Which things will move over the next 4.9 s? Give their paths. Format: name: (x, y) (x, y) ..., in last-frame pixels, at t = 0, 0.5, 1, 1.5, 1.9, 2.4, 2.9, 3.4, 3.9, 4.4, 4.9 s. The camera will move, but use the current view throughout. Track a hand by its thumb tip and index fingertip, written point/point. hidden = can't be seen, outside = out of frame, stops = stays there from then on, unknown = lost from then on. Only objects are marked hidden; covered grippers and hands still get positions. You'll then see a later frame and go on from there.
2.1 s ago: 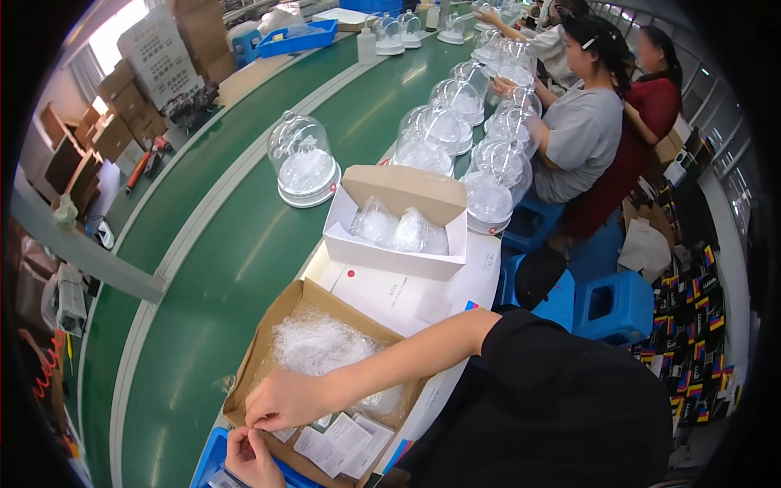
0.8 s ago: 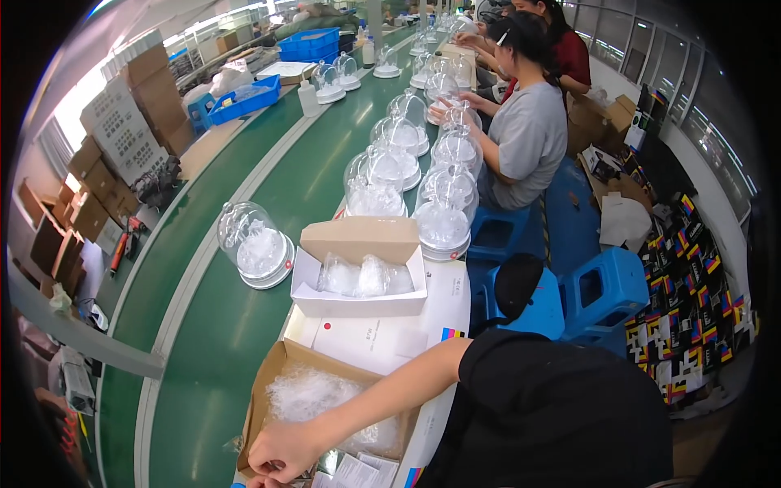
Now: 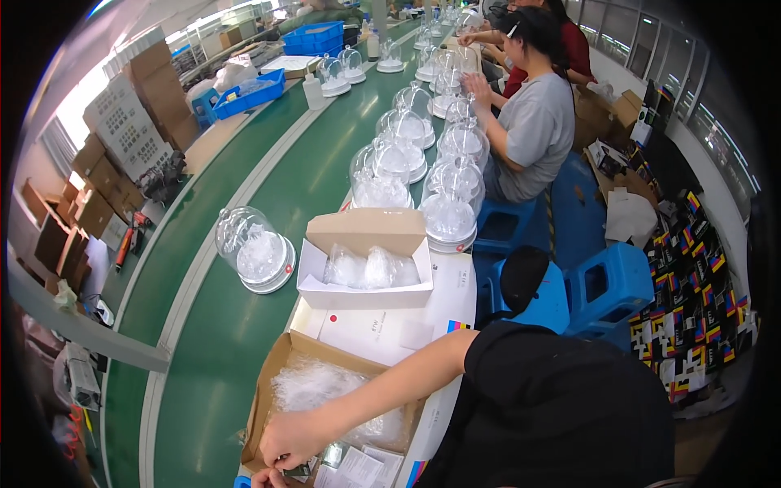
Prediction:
left hand: (272, 470)/(276, 471) (269, 469)/(272, 470) (272, 468)/(275, 468) (266, 469)/(272, 473) (275, 469)/(277, 468) (277, 472)/(279, 472) (279, 461)/(278, 462) (283, 461)/(281, 461) stops

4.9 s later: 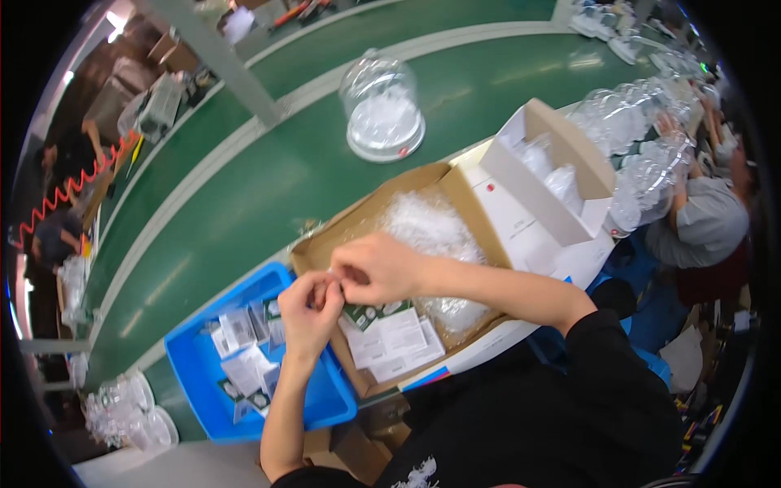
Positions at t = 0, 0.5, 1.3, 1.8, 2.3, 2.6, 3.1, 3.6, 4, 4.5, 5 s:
clear glass dome ornament with white base: (382, 107) (382, 107) (382, 107) (382, 107) (382, 107) (382, 107) (382, 107) (382, 107) (314, 155) (233, 171) (173, 145)
green and white folded hang tag: (350, 307) (354, 284) (363, 236) (329, 124) (320, 129) (313, 130) (315, 144) (307, 149) (299, 155) (205, 193) (154, 154)
left hand: (335, 285)/(331, 282) (312, 275)/(311, 275) (338, 221)/(311, 181) (311, 107)/(307, 96) (302, 105)/(305, 89) (295, 109)/(296, 91) (308, 110)/(306, 98) (302, 117)/(300, 109) (287, 120)/(278, 103) (185, 186)/(198, 176) (138, 155)/(135, 157)
right hand: (346, 288)/(348, 276) (314, 286)/(324, 277) (340, 207)/(349, 201) (344, 90)/(347, 94) (323, 96)/(333, 101) (313, 95)/(326, 101) (309, 107)/(326, 112) (301, 108)/(313, 119) (330, 101)/(336, 101) (363, 117)/(374, 93) (362, 119)/(367, 97)

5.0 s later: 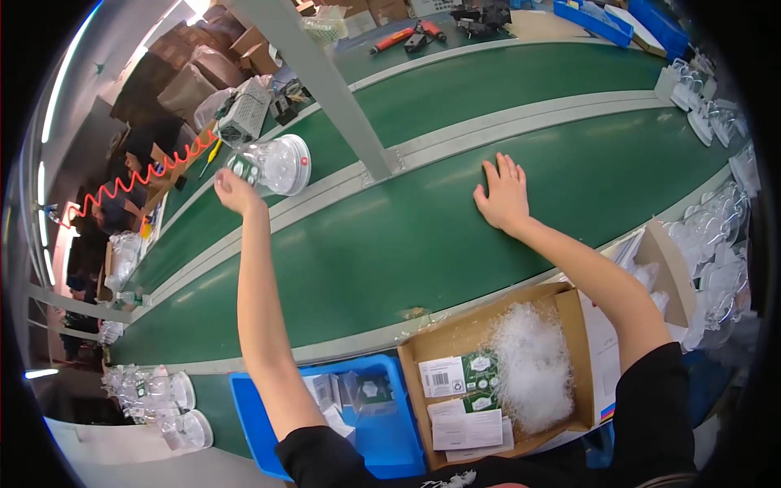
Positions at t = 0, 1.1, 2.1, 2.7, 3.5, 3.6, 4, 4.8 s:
clear glass dome ornament with white base: (269, 166) (243, 385) stops
green and white folded hang tag: (459, 373) (459, 373) (463, 367) (465, 356) hidden hidden hidden (433, 369)
left hand: (226, 168)/(221, 167) (399, 371)/(403, 358) (447, 385)/(448, 360) (437, 383)/(439, 376) (407, 373)/(397, 356) (404, 369)/(395, 350) (397, 368)/(383, 335) (419, 391)/(433, 372)
right hand: (483, 185)/(491, 160) (464, 181)/(471, 159) (505, 347)/(513, 343) (507, 344)/(509, 336) (494, 332)/(492, 327) (489, 321)/(488, 319) (465, 311)/(457, 305) (478, 351)/(462, 350)

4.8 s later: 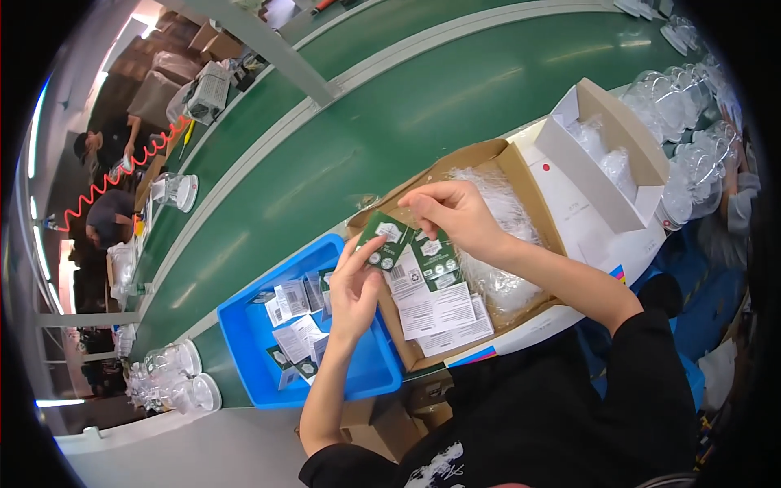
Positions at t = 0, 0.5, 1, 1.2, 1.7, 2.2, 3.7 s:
green and white folded hang tag: (383, 242) (393, 267) (396, 276) (401, 275) (391, 269) (386, 279) (397, 282)
left hand: (374, 266)/(381, 241) (388, 261)/(384, 244) (387, 262)/(387, 256) (389, 264)/(388, 255) (373, 259)/(366, 244) (382, 266)/(377, 266) (400, 272)/(395, 272)
right hand: (412, 201)/(399, 207) (404, 244)/(397, 244) (400, 256)/(394, 251) (405, 259)/(398, 253) (406, 259)/(404, 255) (409, 263)/(412, 259) (419, 265)/(429, 264)

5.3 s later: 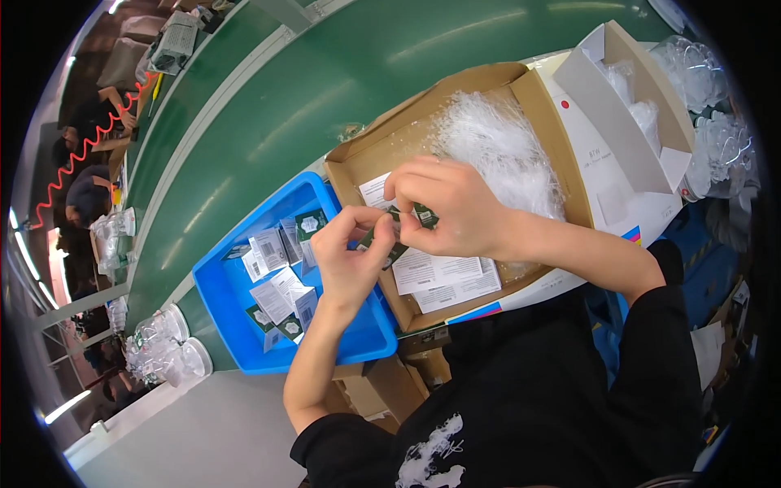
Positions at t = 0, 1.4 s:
green and white folded hang tag: (392, 234) (390, 199)
left hand: (389, 219)/(384, 217) (375, 214)/(377, 192)
right hand: (411, 217)/(422, 212) (400, 197)/(403, 186)

